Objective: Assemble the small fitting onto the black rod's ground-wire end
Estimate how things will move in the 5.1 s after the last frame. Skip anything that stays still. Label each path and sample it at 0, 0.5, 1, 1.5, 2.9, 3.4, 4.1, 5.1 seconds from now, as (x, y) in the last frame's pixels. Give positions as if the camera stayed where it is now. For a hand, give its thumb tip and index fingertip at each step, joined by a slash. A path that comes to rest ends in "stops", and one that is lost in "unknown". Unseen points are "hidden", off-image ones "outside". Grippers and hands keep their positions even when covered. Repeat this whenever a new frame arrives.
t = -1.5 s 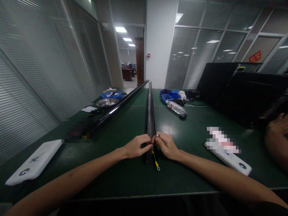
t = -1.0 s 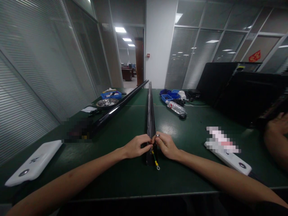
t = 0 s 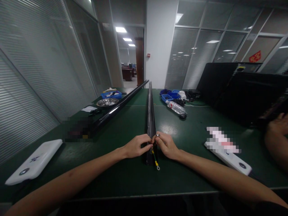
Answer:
right hand: (151, 141)/(148, 146) (151, 141)/(148, 147) (151, 141)/(148, 146) (151, 141)/(148, 146) (151, 140)/(148, 146) (151, 140)/(148, 146) (151, 141)/(148, 146) (155, 128)/(154, 122)

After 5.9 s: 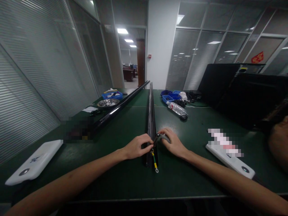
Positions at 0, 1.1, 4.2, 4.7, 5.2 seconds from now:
left hand: (148, 148)/(148, 150) (101, 116)/(111, 111) unknown
right hand: (157, 141)/(152, 136) (149, 142)/(147, 147) stops

